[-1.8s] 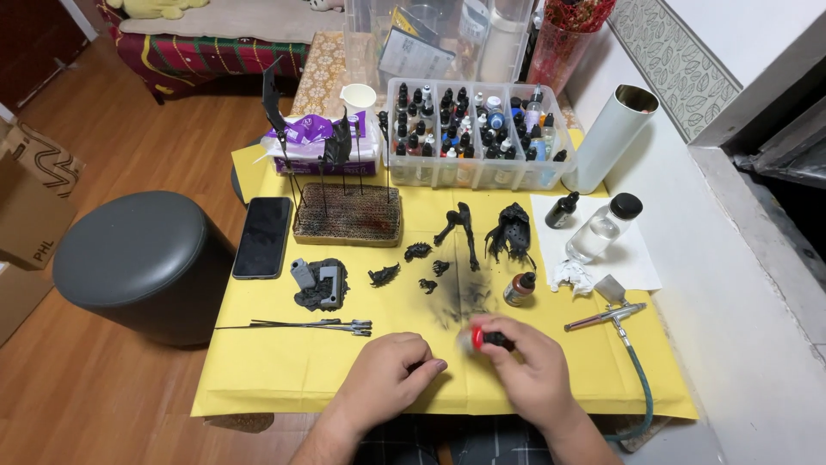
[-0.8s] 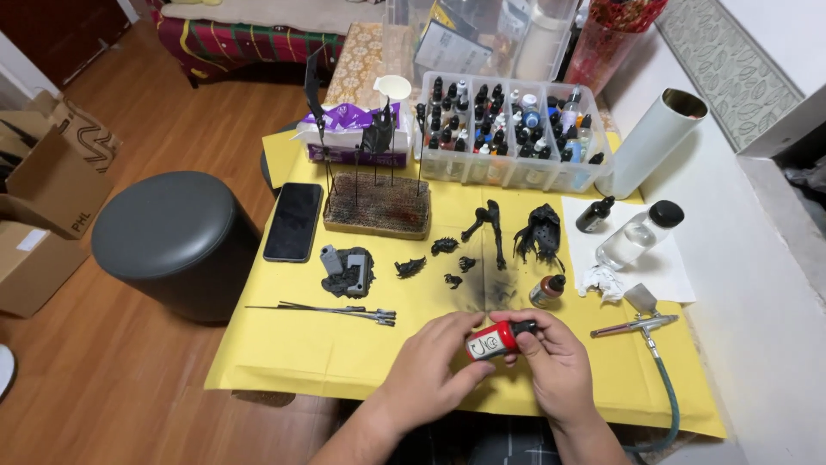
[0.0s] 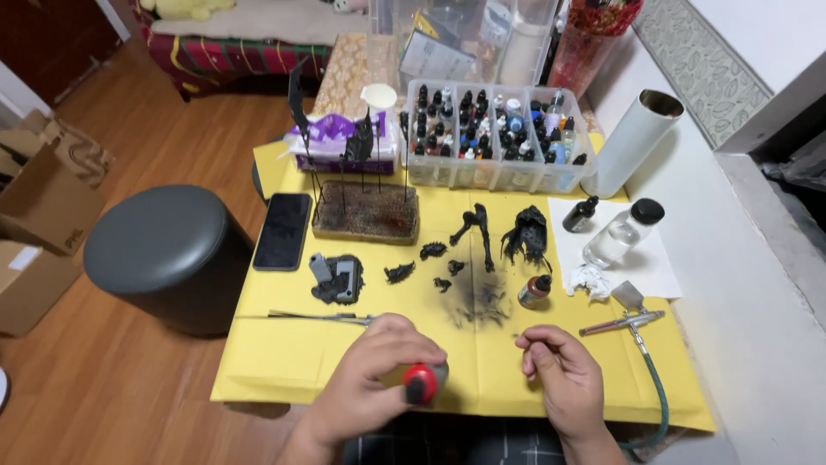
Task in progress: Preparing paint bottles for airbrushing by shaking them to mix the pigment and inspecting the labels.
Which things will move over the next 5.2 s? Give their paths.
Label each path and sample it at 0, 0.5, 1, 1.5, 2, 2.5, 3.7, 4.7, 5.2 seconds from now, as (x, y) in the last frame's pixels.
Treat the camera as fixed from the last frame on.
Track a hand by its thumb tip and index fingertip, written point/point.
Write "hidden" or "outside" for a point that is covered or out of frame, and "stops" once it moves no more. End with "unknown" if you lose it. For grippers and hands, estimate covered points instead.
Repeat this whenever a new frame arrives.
red paint bottle with black cap: (423, 382) (430, 362) (436, 364) (469, 352) (483, 356) (530, 353) (497, 329) (498, 358) (493, 348)
left hand: (435, 385)/(440, 361) (437, 382)/(443, 347) (447, 376)/(450, 348) (476, 372)/(473, 344) (481, 368)/(477, 337) (465, 364)/(462, 324) (456, 343)/(462, 346) (441, 332)/(457, 325) (443, 330)/(459, 325)
right hand: (538, 347)/(528, 336) (530, 349)/(519, 338) (522, 351)/(512, 340) (495, 354)/(490, 329) (490, 359)/(488, 344) (575, 343)/(556, 335) (522, 327)/(511, 320) (507, 334)/(500, 329) (508, 331)/(500, 328)

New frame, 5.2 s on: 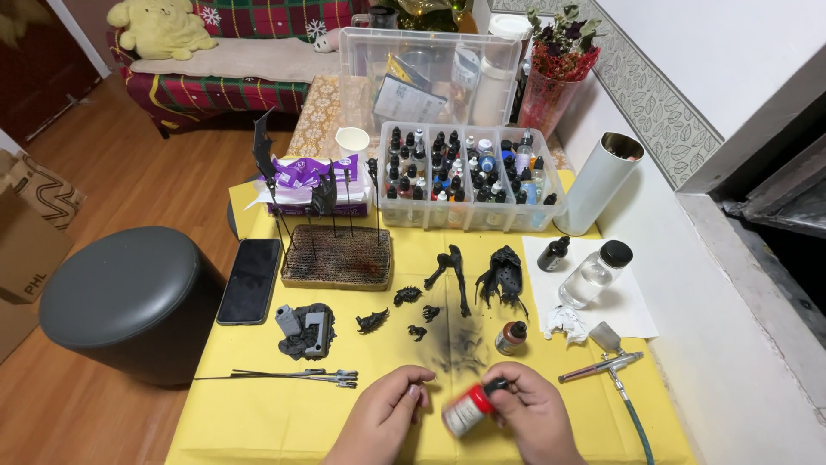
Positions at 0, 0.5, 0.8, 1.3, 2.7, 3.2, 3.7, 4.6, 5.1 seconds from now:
red paint bottle with black cap: (471, 407) (471, 391) (443, 409) (424, 396) stops
brown paint bottle with black cap: (511, 337) (511, 337) (511, 337) (513, 339) (530, 353) (531, 371) (531, 378) (508, 349) (545, 395)
left hand: (417, 389)/(434, 382) (416, 391)/(432, 381) (449, 436)/(450, 385) (431, 414)/(433, 384) stops
right hand: (485, 388)/(477, 383) (485, 393)/(480, 385) (455, 408)/(450, 399) (508, 338)/(509, 333) (554, 354)/(549, 347) (550, 359)/(536, 353) (546, 357)/(541, 346) (530, 353)/(523, 345) (539, 367)/(528, 359)

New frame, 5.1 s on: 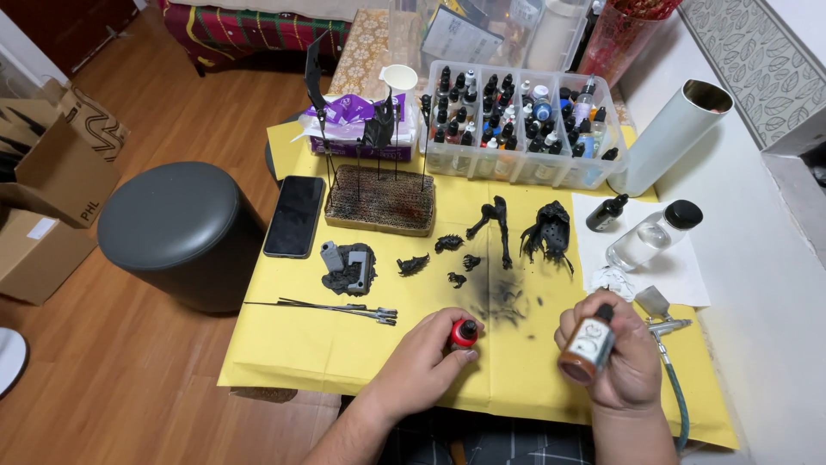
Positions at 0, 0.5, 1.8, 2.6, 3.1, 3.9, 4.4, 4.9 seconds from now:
red paint bottle with black cap: (463, 333) (466, 333) (466, 334) (434, 281) stops
brown paint bottle with black cap: (587, 346) (553, 312) (576, 343) (599, 360) (538, 331) (634, 314) (561, 327) (571, 336)
left hand: (471, 352)/(473, 330) (472, 351)/(475, 330) (478, 350)/(484, 326) (443, 296)/(431, 263) (510, 344)/(518, 311) (507, 342)/(506, 320) (511, 346)/(508, 336) (511, 347)/(509, 337)
right hand: (590, 316)/(577, 309) (589, 319)/(581, 308) (595, 322)/(579, 314) (609, 334)/(598, 322) (557, 326)/(553, 313) (631, 311)/(629, 296) (592, 324)/(592, 309) (561, 338)/(564, 310)

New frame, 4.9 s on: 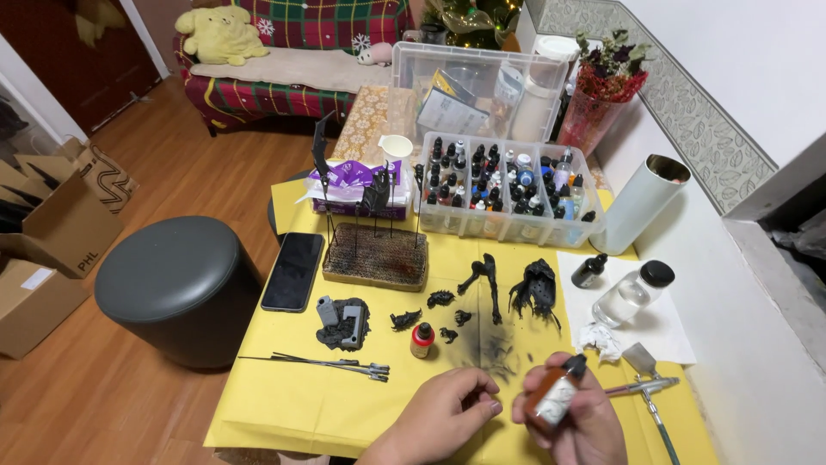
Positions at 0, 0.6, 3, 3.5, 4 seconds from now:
brown paint bottle with black cap: (554, 395) (583, 376) (559, 400) (556, 372) (558, 403)
right hand: (544, 397)/(546, 370) (591, 382)/(576, 360) (571, 399)/(560, 367) (557, 379)/(556, 352) (573, 408)/(550, 386)

